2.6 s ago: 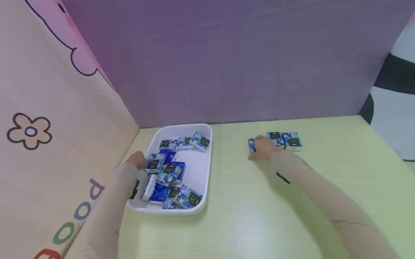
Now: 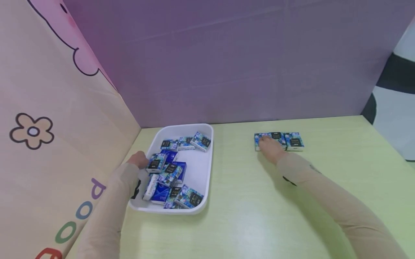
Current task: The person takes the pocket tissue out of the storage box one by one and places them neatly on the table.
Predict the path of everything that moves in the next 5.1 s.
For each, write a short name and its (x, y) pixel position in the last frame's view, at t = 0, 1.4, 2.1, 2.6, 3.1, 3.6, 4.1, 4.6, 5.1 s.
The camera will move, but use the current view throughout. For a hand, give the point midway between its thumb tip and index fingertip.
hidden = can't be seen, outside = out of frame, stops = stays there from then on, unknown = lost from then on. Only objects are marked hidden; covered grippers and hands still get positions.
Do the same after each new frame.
blue floral tissue pack: (262, 141) (258, 151) stops
right hand: (263, 145) (201, 140) (202, 143) (201, 141) (204, 146) (201, 149) (198, 149) (199, 147) (200, 144)

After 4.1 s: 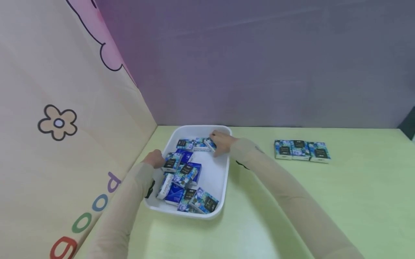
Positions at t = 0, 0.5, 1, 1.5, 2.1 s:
blue floral tissue pack: (211, 145) (212, 142) (213, 138) (220, 134) (237, 132)
right hand: (212, 145) (212, 143) (214, 139) (220, 134) (238, 134)

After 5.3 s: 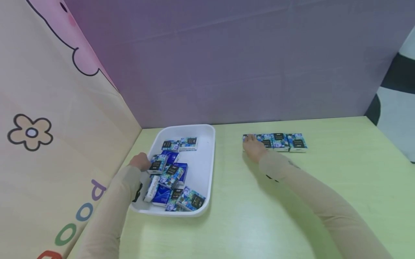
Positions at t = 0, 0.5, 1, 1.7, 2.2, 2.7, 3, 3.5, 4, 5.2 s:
right hand: (249, 142) (249, 142) (247, 143) (218, 151) (184, 169) (172, 180) (171, 184) (169, 184) (172, 185) (173, 181)

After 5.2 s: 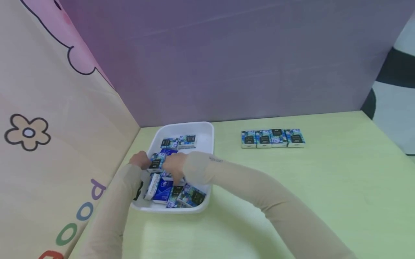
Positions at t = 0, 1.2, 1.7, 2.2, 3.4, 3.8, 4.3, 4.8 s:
blue floral tissue pack: (167, 173) (211, 145) (226, 153) (228, 162) (228, 147) (232, 141) (234, 139) (235, 139)
right hand: (173, 179) (211, 144) (225, 152) (228, 161) (228, 148) (230, 143) (233, 141) (233, 141)

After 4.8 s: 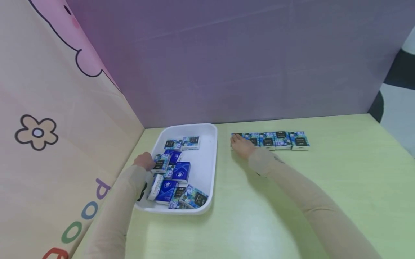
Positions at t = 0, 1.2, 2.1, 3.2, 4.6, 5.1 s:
right hand: (236, 143) (220, 146) (185, 170) (181, 175) (184, 178) (189, 173)

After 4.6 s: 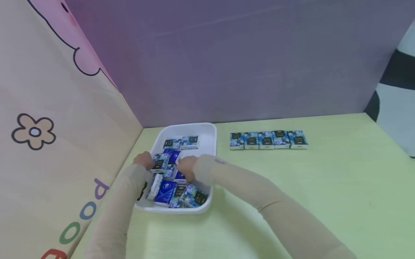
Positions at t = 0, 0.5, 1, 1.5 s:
dark blue tissue pack: (182, 173) (185, 166) (189, 146) (206, 134)
right hand: (184, 177) (189, 172) (191, 151) (204, 135)

